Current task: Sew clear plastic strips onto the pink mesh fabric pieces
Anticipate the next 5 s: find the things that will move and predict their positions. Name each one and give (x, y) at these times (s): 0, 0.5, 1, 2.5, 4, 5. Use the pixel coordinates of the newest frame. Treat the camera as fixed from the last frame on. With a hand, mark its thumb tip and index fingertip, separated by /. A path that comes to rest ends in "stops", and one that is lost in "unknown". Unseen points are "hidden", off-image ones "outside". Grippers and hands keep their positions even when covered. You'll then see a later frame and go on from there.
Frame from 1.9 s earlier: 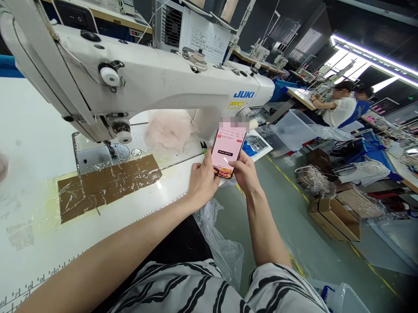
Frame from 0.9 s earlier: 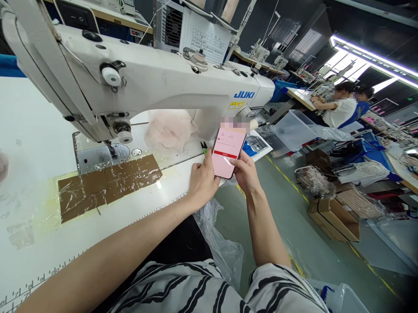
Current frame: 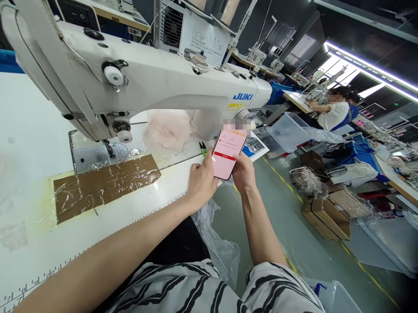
left hand: (212, 175)/(213, 146) (212, 174)/(214, 146) (210, 177)/(212, 147) (211, 176)/(212, 146) (215, 176)/(213, 146) (226, 180)/(221, 149)
right hand: (233, 153)/(228, 148) (227, 156)/(227, 149) (229, 160)/(227, 150) (223, 160)/(225, 149) (232, 155)/(229, 146) (247, 149)/(238, 150)

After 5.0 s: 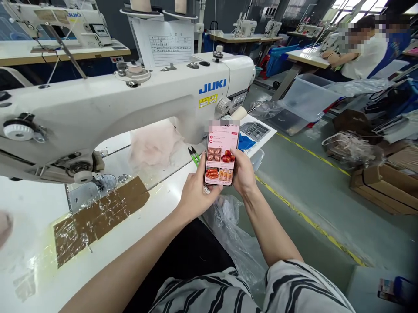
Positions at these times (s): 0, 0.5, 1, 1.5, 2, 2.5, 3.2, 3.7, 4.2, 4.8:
right hand: (231, 147)/(224, 149) (231, 146)/(224, 151) (217, 157)/(219, 149) (214, 162)/(218, 150) (218, 157)/(219, 150) (221, 153)/(220, 148) (225, 148)/(223, 148) stops

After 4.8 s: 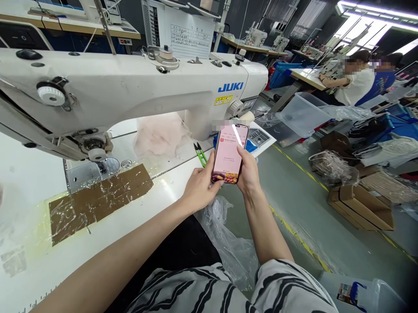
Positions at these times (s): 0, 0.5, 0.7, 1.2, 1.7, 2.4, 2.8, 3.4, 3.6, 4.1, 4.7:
smartphone: (229, 153) (231, 153) (230, 153) (228, 152) (224, 152) (222, 155) (221, 155) (221, 154) (221, 155) (227, 155) (225, 156)
right hand: (237, 145)/(231, 146) (238, 145)/(231, 146) (239, 145)/(232, 145) (245, 143)/(233, 140) (241, 143)/(228, 140) (231, 167)/(227, 151) (242, 145)/(228, 145) (242, 144)/(227, 146) (242, 145)/(228, 144) (235, 150)/(233, 150) (241, 147)/(234, 146)

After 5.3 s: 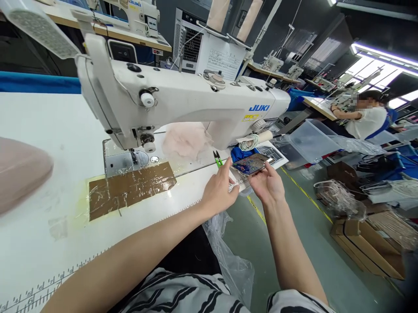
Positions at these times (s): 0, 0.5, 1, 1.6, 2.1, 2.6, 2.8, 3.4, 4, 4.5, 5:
sheer pink mesh fabric piece: hidden hidden hidden hidden hidden (191, 148) (203, 157) (143, 229) (124, 243) (134, 218) (105, 226)
left hand: (237, 186)/(233, 157) (237, 186)/(237, 159) (241, 189)/(242, 164) (259, 235)/(251, 225) (175, 252)/(183, 238) (192, 166)/(188, 152) (188, 169)/(186, 154) (138, 200)/(138, 220) (141, 182)/(121, 214) (119, 203)/(70, 241) (92, 208)/(66, 237)
right hand: (263, 161)/(259, 157) (263, 167)/(259, 163) (250, 157)/(251, 171) (193, 150)/(186, 151) (176, 132)/(166, 131) (201, 138)/(195, 139) (212, 148)/(214, 151) (146, 197)/(154, 203) (132, 196)/(122, 196) (162, 202)/(162, 201) (115, 211)/(121, 213)

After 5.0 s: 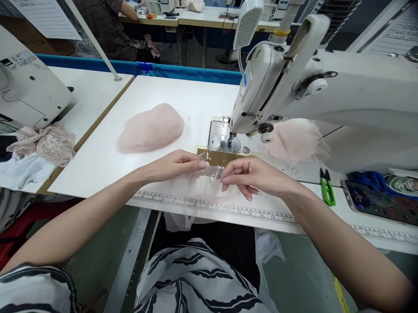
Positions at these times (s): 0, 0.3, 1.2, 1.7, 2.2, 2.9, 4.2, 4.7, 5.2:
sheer pink mesh fabric piece: (213, 185) (217, 180) (217, 172) (216, 174) (229, 177) (222, 177) (229, 173) stops
left hand: (213, 168)/(191, 178) (226, 164)/(214, 164) (225, 153)/(223, 155) (227, 158)/(225, 156) (230, 166)/(230, 161) (222, 162)/(223, 148) (230, 161)/(234, 152) stops
right hand: (222, 178)/(222, 182) (225, 164)/(227, 167) (231, 157)/(227, 154) (234, 159)/(227, 160) (237, 172)/(235, 171) (231, 155)/(228, 158) (239, 156)/(238, 149) stops

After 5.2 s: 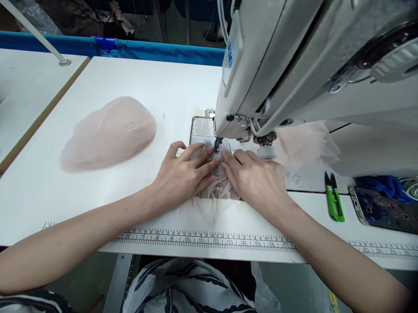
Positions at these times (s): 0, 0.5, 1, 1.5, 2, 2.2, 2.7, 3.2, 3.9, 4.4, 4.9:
sheer pink mesh fabric piece: (216, 186) (216, 184) (213, 178) (218, 176) (220, 168) (219, 160) (217, 172) (215, 170) (215, 159) stops
left hand: (216, 174)/(222, 159) (215, 171)/(220, 156) (208, 220)/(210, 193) (200, 176)/(206, 187) (203, 170)/(207, 172) (213, 165)/(197, 175) (207, 187)/(217, 182) (205, 184)/(220, 177) (206, 165)/(221, 159) (207, 176)/(219, 171) (205, 177)/(219, 168)
right hand: (229, 163)/(227, 151) (229, 162)/(226, 149) (234, 191)/(227, 191) (234, 182)/(226, 183) (236, 168)/(223, 165) (240, 164)/(226, 164) (235, 181)/(223, 183) (233, 178)/(221, 180) (232, 162)/(222, 163) (232, 175)/(222, 180) (229, 173)/(223, 175)

